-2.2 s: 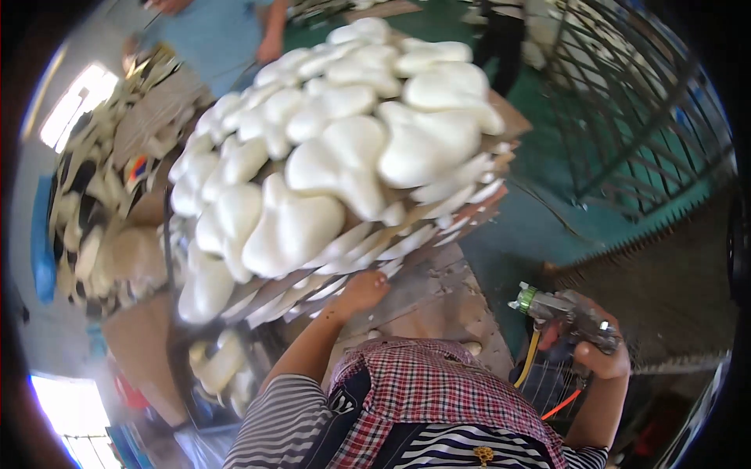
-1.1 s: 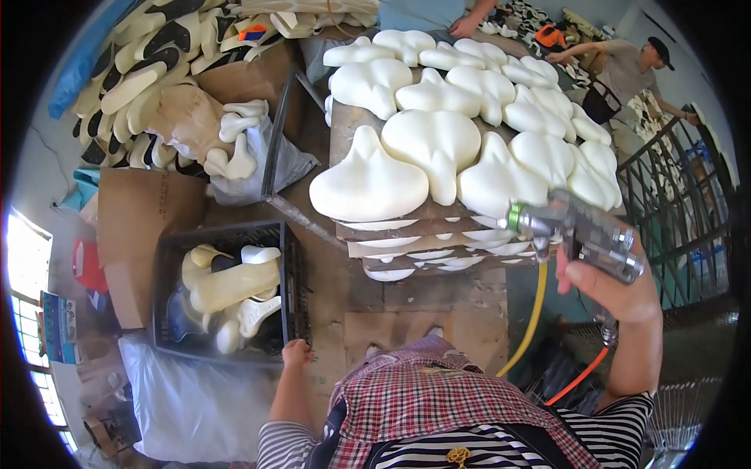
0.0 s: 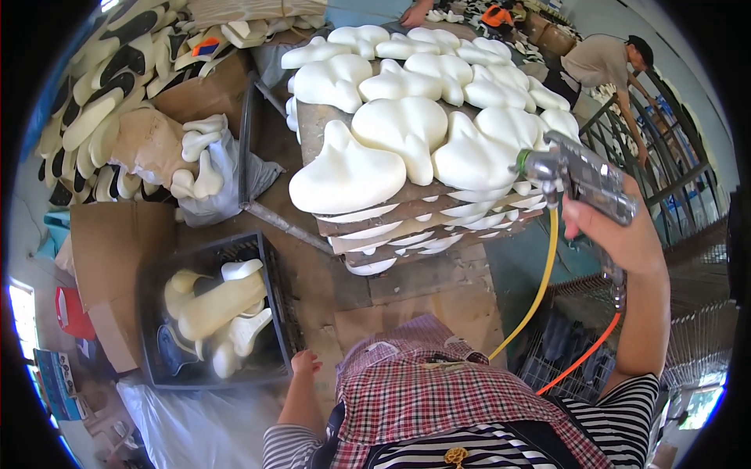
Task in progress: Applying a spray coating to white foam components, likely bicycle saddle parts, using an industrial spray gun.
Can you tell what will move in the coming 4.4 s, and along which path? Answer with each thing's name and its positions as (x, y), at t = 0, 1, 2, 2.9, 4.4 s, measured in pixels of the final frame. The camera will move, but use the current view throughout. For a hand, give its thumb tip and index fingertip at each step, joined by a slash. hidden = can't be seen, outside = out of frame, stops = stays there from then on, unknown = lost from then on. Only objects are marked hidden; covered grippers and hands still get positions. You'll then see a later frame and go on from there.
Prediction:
metal spray gun: (580, 176) (619, 237) (651, 196) (662, 198) (672, 198)
yellow and orange hoses: (540, 293) (582, 311) (635, 253) (643, 244) (654, 245)
left hand: (310, 351)/(309, 350) (318, 341)/(319, 341) (391, 311)/(385, 312) (396, 310)/(389, 311) (421, 297)/(418, 299)
right hand: (570, 210)/(566, 186) (610, 251)/(604, 220) (647, 218)/(638, 198) (657, 210)/(652, 198) (667, 209)/(666, 207)

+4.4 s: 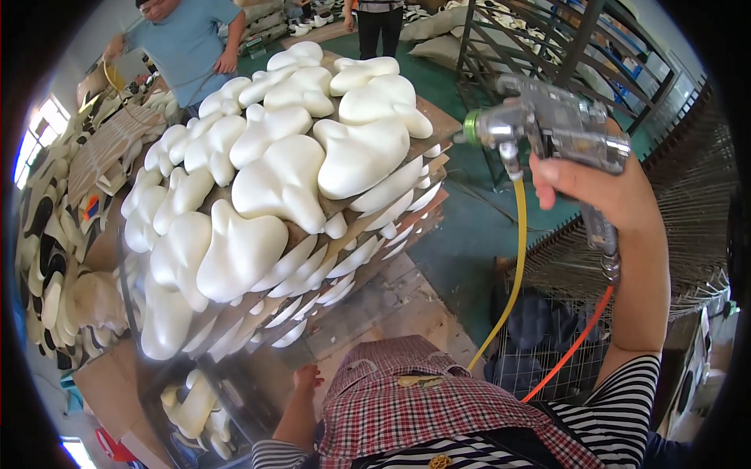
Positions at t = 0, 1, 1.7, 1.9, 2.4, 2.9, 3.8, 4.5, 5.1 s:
metal spray gun: (554, 127) (605, 128) (562, 59) (566, 77) (559, 44) (506, 9) outside outside outside
yellow and orange hoses: (516, 287) (562, 267) (537, 176) (545, 167) (533, 140) (505, 100) (476, 76) (429, 70) (408, 73)
left hand: (314, 365)/(316, 366) (329, 345)/(331, 346) (344, 322)/(342, 320) (345, 315)/(342, 313) (345, 289)/(344, 290) (349, 295)/(346, 299) (342, 292)/(342, 296) (341, 302)/(339, 305) (329, 322)/(329, 322)
right hand: (542, 168)/(543, 159) (595, 155)/(588, 142) (564, 89)/(560, 88) (557, 92)/(552, 83) (553, 67)/(549, 54) (504, 22)/(512, 33) (462, 2)/(473, 14) (419, 1)/(427, 12) (380, 5)/(389, 14)

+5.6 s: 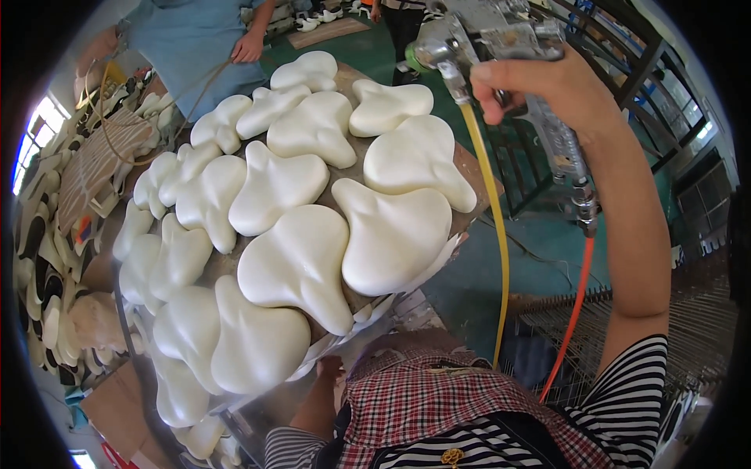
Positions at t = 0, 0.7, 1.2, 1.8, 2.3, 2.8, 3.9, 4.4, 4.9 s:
metal spray gun: (493, 40) (518, 126) (468, 209) (476, 359) (502, 386) (528, 359) hidden outside outside
yellow and orange hoses: (505, 252) (503, 346) (460, 398) (449, 419) (479, 423) (516, 392) (544, 414) outside outside
left hand: (342, 369)/(341, 366) (338, 376)/(339, 378) (329, 405)/(329, 405) (321, 390)/(319, 385) (330, 368)/(328, 365) (372, 342)/(372, 339) (487, 438)/(490, 436) (548, 388)/(558, 379) outside
right hand: (482, 75)/(491, 90) (500, 166)/(502, 170) (456, 262)/(459, 245) (461, 380)/(460, 363) (491, 394)/(492, 387) (518, 370)/(518, 360) unknown

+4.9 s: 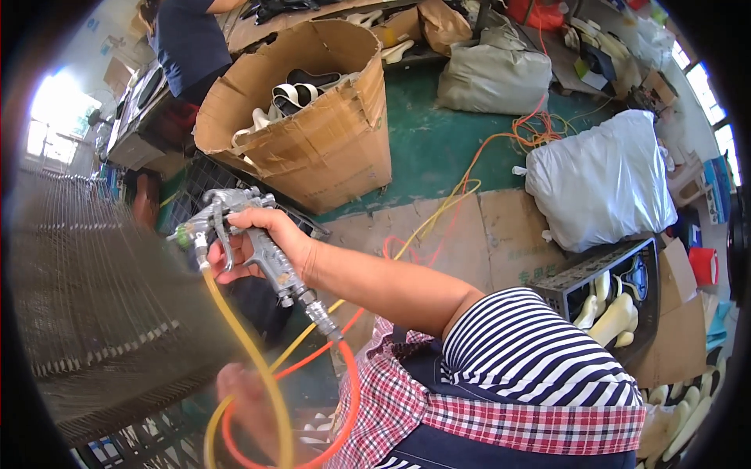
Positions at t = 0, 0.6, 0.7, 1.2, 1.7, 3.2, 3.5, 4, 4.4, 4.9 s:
metal spray gun: (235, 220) (242, 351) (226, 337) (126, 352) (169, 319) (226, 454) (232, 463) (218, 436) (237, 447) (244, 463)
yellow and orange hoses: (252, 387) (219, 415) (205, 411) (152, 410) (159, 451) (266, 444) (259, 452) (241, 417) (240, 427) (248, 446)
left hand: (228, 377)/(229, 372) (187, 411)/(180, 399) (207, 425)/(181, 401) (310, 350)/(305, 345) unknown
right hand: (232, 221)/(211, 244) (242, 351)/(252, 369) (230, 345)/(239, 365) (144, 368)/(152, 383) (172, 314)/(155, 331) (234, 453)/(225, 457) (237, 463)/(233, 465) (226, 438)/(224, 438) (243, 450)/(240, 450) (251, 467)/(247, 467)

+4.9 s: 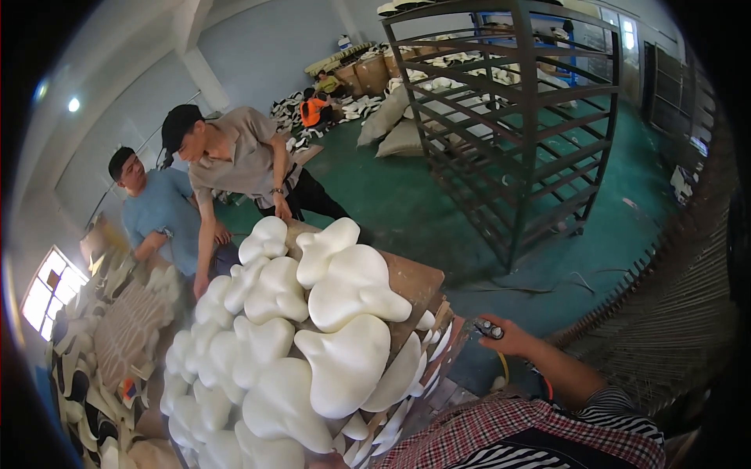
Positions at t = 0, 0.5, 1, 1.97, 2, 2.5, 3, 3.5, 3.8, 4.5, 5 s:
metal spray gun: (487, 329) (497, 300) (521, 294) (551, 297) (552, 294) (513, 263) (420, 240) (406, 224) (426, 223) (456, 270) (514, 276)
yellow and orange hoses: (506, 368) (512, 339) (535, 336) (552, 328) (551, 326) (508, 324) (431, 323) (431, 319) (442, 321) (450, 356) (499, 377)
board of white foam saddles: (270, 352) (270, 319) (281, 215) (358, 110) (358, 110) hidden hidden hidden hidden hidden hidden
left hand: (292, 441)/(300, 435) (291, 426)/(298, 422) (306, 293)/(322, 284) (473, 111)/(471, 112) (483, 128)/(483, 128) (413, 372)/(419, 371) (401, 461)/(406, 462) (390, 456)/(393, 455) (391, 449)/(394, 449) (388, 456)/(392, 457) (395, 459)/(398, 461)
right hand: (480, 342)/(478, 318) (493, 311)/(491, 293) (515, 304)/(515, 288) (545, 305)/(547, 293) (545, 302)/(546, 290) (518, 280)/(505, 265) (414, 262)/(418, 256) (414, 256)/(414, 248) (426, 252)/(425, 240) (453, 300)/(445, 277) (519, 316)/(505, 278)

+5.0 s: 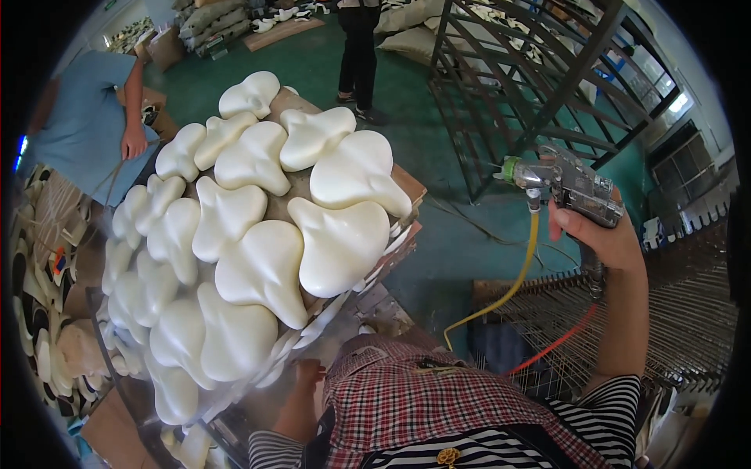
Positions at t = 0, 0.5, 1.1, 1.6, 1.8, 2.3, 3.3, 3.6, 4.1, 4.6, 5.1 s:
metal spray gun: (566, 185) (593, 253) (567, 238) (406, 209) (384, 164) (392, 166) (569, 295) (571, 324) (541, 385) (336, 340) (229, 337)
yellow and orange hoses: (514, 288) (542, 331) (497, 338) (399, 343) (383, 328) (433, 343) (534, 367) (518, 391) (461, 433) (321, 416) (259, 414)
left hand: (319, 358)/(321, 361) (328, 386)/(327, 383) (313, 386)/(314, 386) (299, 408)/(295, 407) (295, 410)/(289, 409) (295, 412)/(291, 409) (319, 401)/(321, 400) (318, 401)/(320, 400) (301, 405)/(303, 402) (279, 406)/(283, 406) (276, 411)/(279, 411)
right hand: (562, 227)/(550, 184) (584, 273)/(575, 230) (552, 278)/(547, 227) (391, 248)/(382, 200) (362, 218)/(356, 178) (389, 232)/(372, 171) (558, 327)/(548, 278) (563, 353)/(555, 303) (524, 415)/(525, 353) (335, 380)/(328, 329) (231, 362)/(220, 308)

